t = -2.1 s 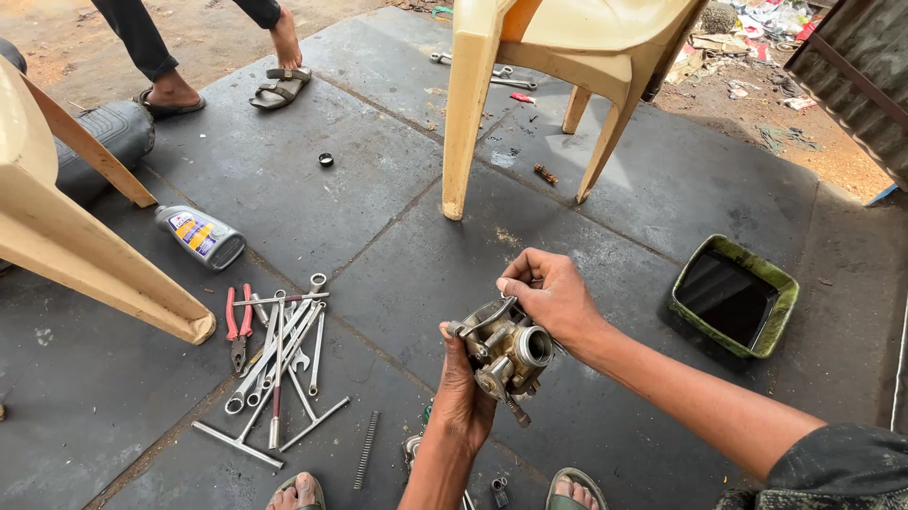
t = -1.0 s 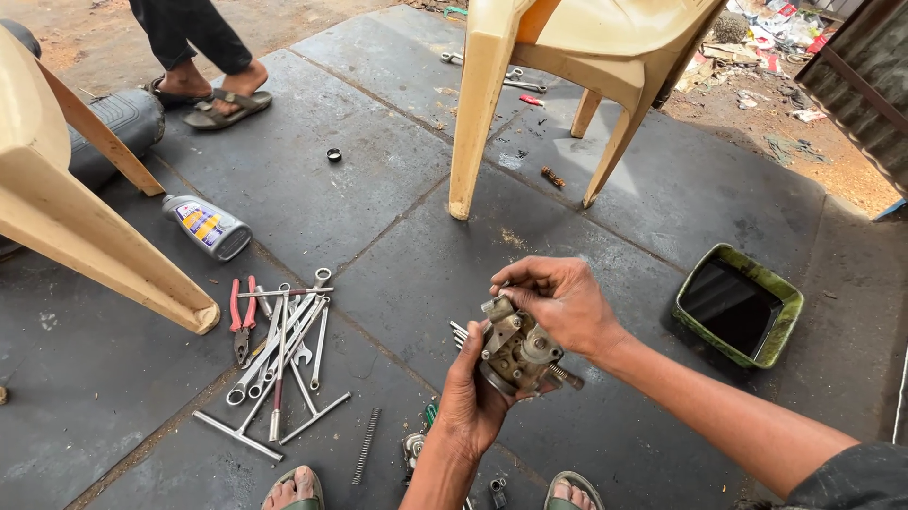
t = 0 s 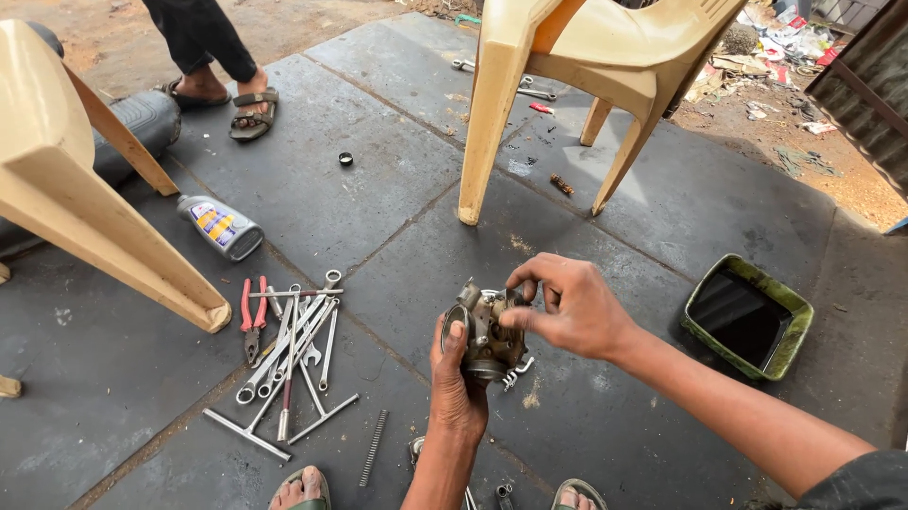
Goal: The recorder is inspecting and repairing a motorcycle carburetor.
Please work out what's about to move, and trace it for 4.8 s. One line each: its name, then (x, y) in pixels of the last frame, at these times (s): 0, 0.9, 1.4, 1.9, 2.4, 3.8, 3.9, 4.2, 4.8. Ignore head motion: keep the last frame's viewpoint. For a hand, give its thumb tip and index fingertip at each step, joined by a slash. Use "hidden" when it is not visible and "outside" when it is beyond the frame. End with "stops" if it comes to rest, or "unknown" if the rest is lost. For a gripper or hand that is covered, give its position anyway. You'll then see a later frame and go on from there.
metal carburetor: (487, 334) (468, 326) (462, 326) (452, 332) (435, 338) (351, 388) (325, 394) (298, 398) (310, 344)
long steel T-handle socket wrench: (274, 390) (274, 390) (274, 390) (274, 390) (274, 390) (274, 390) (274, 390) (274, 390) (381, 372)
small metal pin: (533, 274) (554, 272) (549, 274) (520, 268) (490, 270) hidden hidden hidden hidden
left hand: (460, 326)/(467, 304) (484, 337)/(448, 306) (488, 338)/(445, 303) (451, 328)/(434, 313) (426, 331)/(420, 321) (314, 383)/(329, 360) (285, 390)/(300, 361) (252, 403)/(249, 380) (268, 351)/(300, 303)
right hand: (502, 323)/(514, 290) (501, 330)/(504, 284) (493, 323)/(498, 292) (475, 330)/(475, 292) (465, 338)/(455, 291) (334, 457)/(331, 423) (341, 397)/(326, 379) (319, 400)/(244, 416) (404, 386)/(406, 366)

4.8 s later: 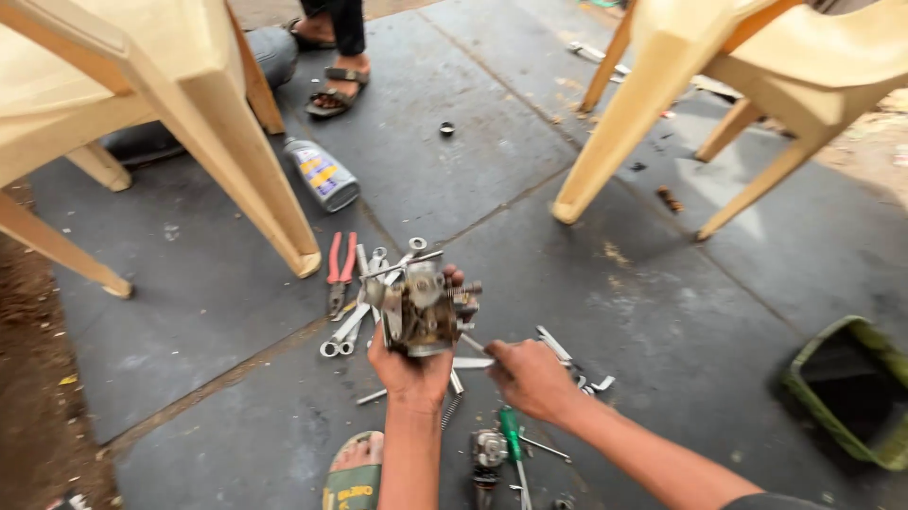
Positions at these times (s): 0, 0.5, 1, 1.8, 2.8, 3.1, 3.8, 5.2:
metal carburetor: (423, 310) (506, 311) (524, 311) (511, 315) (578, 349) (591, 367) (550, 358) (420, 363)
long steel T-handle socket wrench: (472, 348) (842, 358) (807, 353) (741, 351) (843, 343) outside (697, 353) (570, 435)
left hand: (385, 309)/(417, 266) (487, 301)/(484, 276) (514, 303)/(505, 277) (500, 312)/(488, 281) (554, 333)/(560, 325) (561, 349)/(572, 334) (519, 344)/(532, 335) (387, 363)/(401, 346)
right hand: (494, 368)/(498, 349) outside outside outside/(873, 390) unknown

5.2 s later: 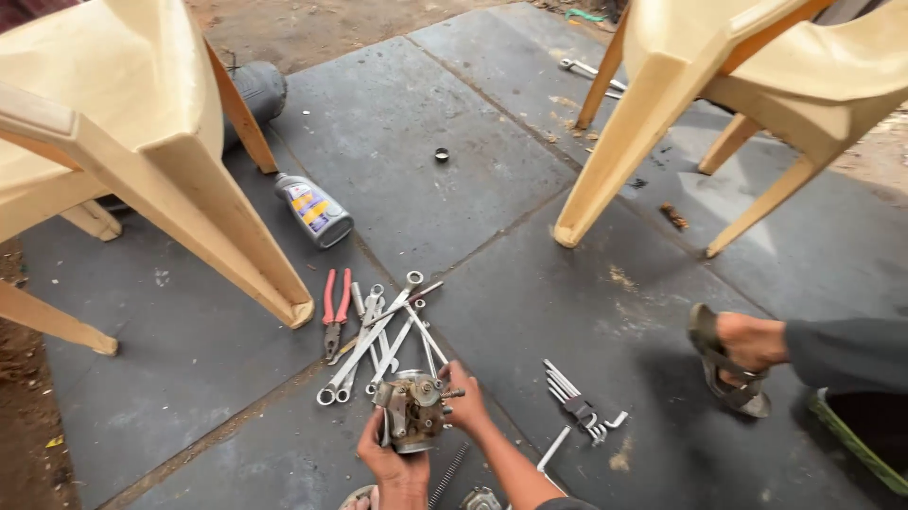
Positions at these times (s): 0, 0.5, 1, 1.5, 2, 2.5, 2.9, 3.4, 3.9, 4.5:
metal carburetor: (411, 409) (477, 373) (563, 386) (567, 396) (569, 393) (577, 395) (563, 396) (567, 459) (616, 439) (548, 408)
double-ended ring spanner: (427, 347) (712, 375) (695, 479) (645, 483) (634, 474) (640, 468) (691, 468) outside (718, 485) (683, 462)
left hand: (376, 411)/(391, 390) (442, 364)/(460, 338) (528, 374)/(535, 343) (532, 382)/(540, 352) (518, 367)/(550, 348) (529, 361)/(562, 353) (531, 346)/(567, 350) (580, 404)/(579, 418) (618, 413)/(592, 400) (528, 361)/(555, 371)
right hand: (435, 395)/(437, 382) (723, 423)/(693, 402) (703, 479)/outside (651, 458)/(637, 496) (639, 460)/(623, 501) (637, 461)/outside (679, 476)/outside outside (674, 477)/(686, 476) (675, 460)/(663, 435)

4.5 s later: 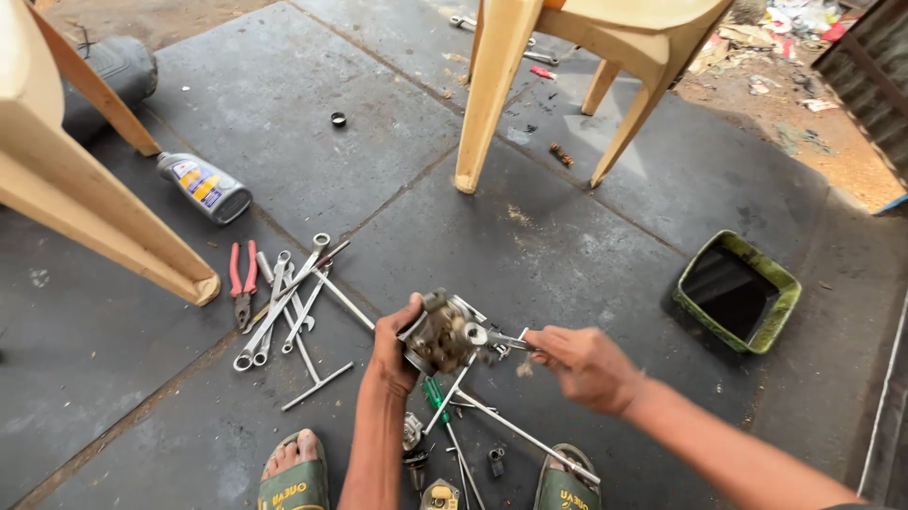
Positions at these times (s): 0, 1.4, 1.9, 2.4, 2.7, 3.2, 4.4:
metal carburetor: (438, 334) (439, 306) (453, 311) (453, 317) (448, 319) (483, 352) (478, 320)
double-ended ring spanner: (532, 346) (554, 328) (500, 376) (484, 386) (495, 382) (585, 355) (540, 285)
left hand: (415, 295)/(443, 302) (390, 289)/(417, 280) (402, 291)/(434, 275) (404, 303)/(433, 284) (394, 301)/(427, 282) (482, 313)/(473, 314) (433, 293)/(461, 294)
right hand: (537, 351)/(527, 333) (543, 303)/(528, 297) (497, 318)/(476, 348) (493, 321)/(471, 351) (489, 327)/(480, 362) (536, 390)/(542, 393) (512, 301)/(525, 309)

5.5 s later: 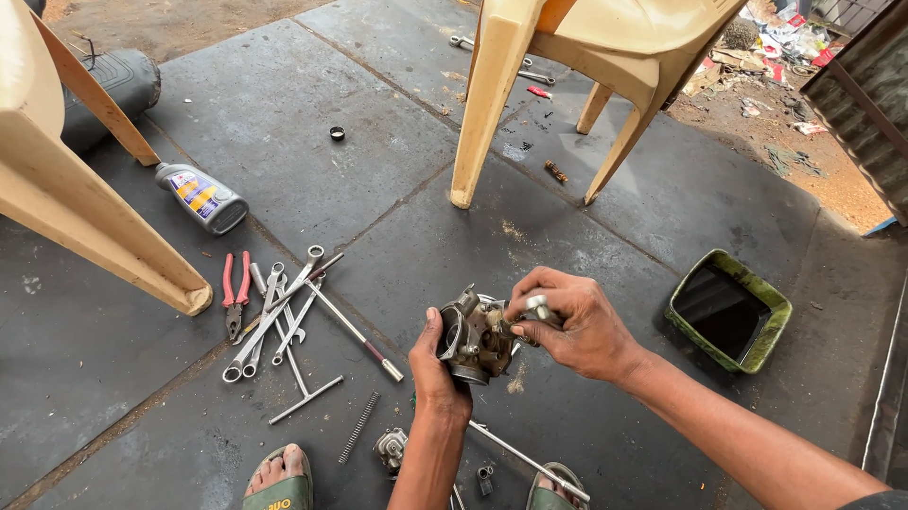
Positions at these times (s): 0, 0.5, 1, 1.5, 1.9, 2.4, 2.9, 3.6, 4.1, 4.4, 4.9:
metal carburetor: (475, 337) (480, 337) (478, 338) (477, 336) (439, 341) (426, 362) (428, 362) (429, 358) (444, 347) (442, 340) (438, 341)
long steel T-handle socket wrench: (516, 455) (516, 455) (516, 455) (516, 455) (516, 455) (516, 455) (491, 440) (542, 436) stops
double-ended ring spanner: (539, 312) (565, 298) (540, 322) (571, 300) (517, 313) (472, 422) (520, 467) (537, 439) (553, 417) stops
left hand: (428, 309)/(458, 309) (429, 310)/(462, 310) (432, 309)/(460, 310) (427, 310)/(459, 311) (400, 316)/(427, 314) (397, 333)/(421, 339) (398, 327)/(422, 334) (399, 325)/(422, 333) (407, 314)/(427, 320) (406, 310)/(427, 313) (399, 310)/(420, 313)
right hand: (507, 330)/(506, 325) (525, 325)/(521, 312) (520, 328)/(514, 315) (534, 320)/(531, 309) (509, 327)/(516, 327) (465, 434)/(470, 428) (512, 440)/(524, 430) (538, 405)/(544, 414) (502, 326)/(508, 313) (452, 352)/(468, 312) (449, 347)/(462, 310)

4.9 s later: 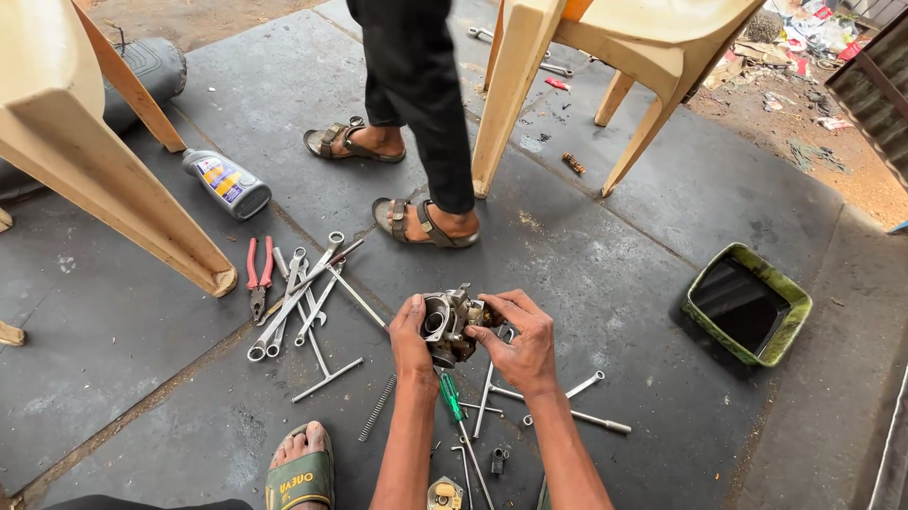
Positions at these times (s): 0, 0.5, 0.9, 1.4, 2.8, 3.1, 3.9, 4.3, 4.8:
metal carburetor: (454, 326) (450, 327) (450, 326) (446, 326) (490, 327) (484, 323) stops
left hand: (415, 296)/(436, 299) (411, 297)/(432, 299) (409, 298)/(431, 299) (407, 299)/(429, 299) (461, 295)/(476, 282) (458, 300)/(471, 282) (454, 296)/(466, 277) stops
right hand: (465, 331)/(478, 295) (463, 328)/(476, 299) (463, 328)/(477, 298) (462, 328)/(472, 297) (513, 326)/(510, 303) (508, 335)/(505, 311) (507, 326)/(509, 306) stops

